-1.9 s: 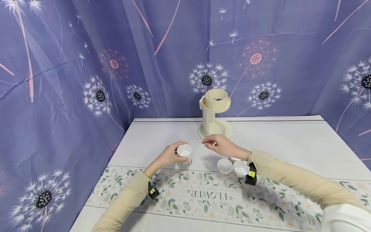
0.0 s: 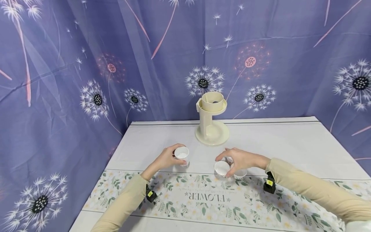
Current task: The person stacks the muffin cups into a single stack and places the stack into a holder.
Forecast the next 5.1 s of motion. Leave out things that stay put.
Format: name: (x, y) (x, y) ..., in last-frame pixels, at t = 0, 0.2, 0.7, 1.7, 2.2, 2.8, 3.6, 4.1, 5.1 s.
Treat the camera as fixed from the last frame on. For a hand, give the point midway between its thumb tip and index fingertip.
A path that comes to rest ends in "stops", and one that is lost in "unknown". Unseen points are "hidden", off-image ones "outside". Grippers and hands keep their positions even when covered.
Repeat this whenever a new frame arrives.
white fluted muffin cup: (222, 168) (222, 168) (219, 167) (211, 162) (207, 157) (203, 152) (194, 149) (190, 147) (182, 149)
right hand: (223, 169) (223, 170) (220, 168) (211, 163) (207, 157) (203, 151) (195, 149) (191, 147) (183, 149)

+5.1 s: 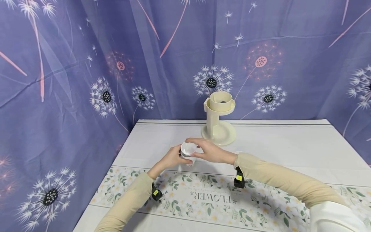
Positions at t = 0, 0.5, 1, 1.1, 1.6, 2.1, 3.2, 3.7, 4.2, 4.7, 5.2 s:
white fluted muffin cup: hidden hidden hidden hidden hidden hidden (240, 157) (240, 157) (240, 155) (239, 153) (237, 149)
right hand: (190, 148) (191, 150) (194, 153) (195, 153) (205, 150) (216, 150) (236, 149) (239, 153) (240, 156) (239, 152) (237, 149)

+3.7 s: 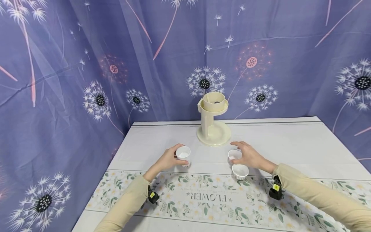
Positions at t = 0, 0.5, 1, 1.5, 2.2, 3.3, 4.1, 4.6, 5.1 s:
white fluted muffin cup: (235, 155) (234, 154) (233, 152) (231, 148) (226, 146) (216, 146) (209, 148) (204, 148) (198, 145)
right hand: (233, 152) (234, 155) (233, 151) (231, 148) (226, 146) (216, 146) (209, 147) (204, 146) (197, 144)

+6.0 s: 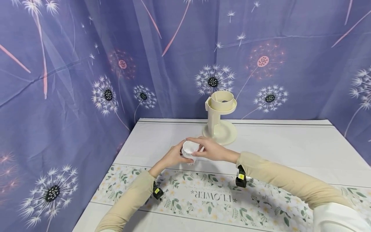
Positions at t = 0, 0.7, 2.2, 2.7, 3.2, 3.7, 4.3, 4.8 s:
right hand: (191, 147) (195, 150) (220, 151) (226, 153) (230, 157) (235, 160) (240, 166) (243, 172)

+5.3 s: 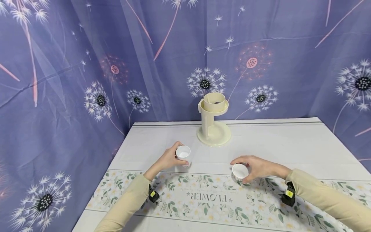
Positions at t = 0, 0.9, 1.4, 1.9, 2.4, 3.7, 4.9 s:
white fluted muffin cup: (240, 171) (233, 165) (227, 160) (221, 158) (216, 156) (210, 153) (204, 148)
right hand: (238, 173) (231, 165) (226, 160) (221, 159) (216, 157) (209, 153) (204, 148)

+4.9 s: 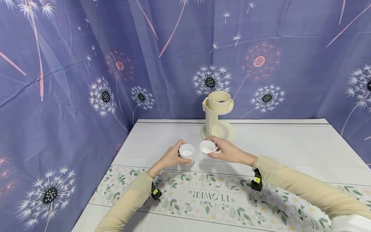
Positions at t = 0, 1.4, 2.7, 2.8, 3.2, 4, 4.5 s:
white fluted muffin cup: (208, 148) (196, 144) (186, 145) (186, 146) (186, 149) stops
right hand: (208, 148) (197, 144) (187, 145) (187, 146) (187, 149) (189, 150) (192, 154)

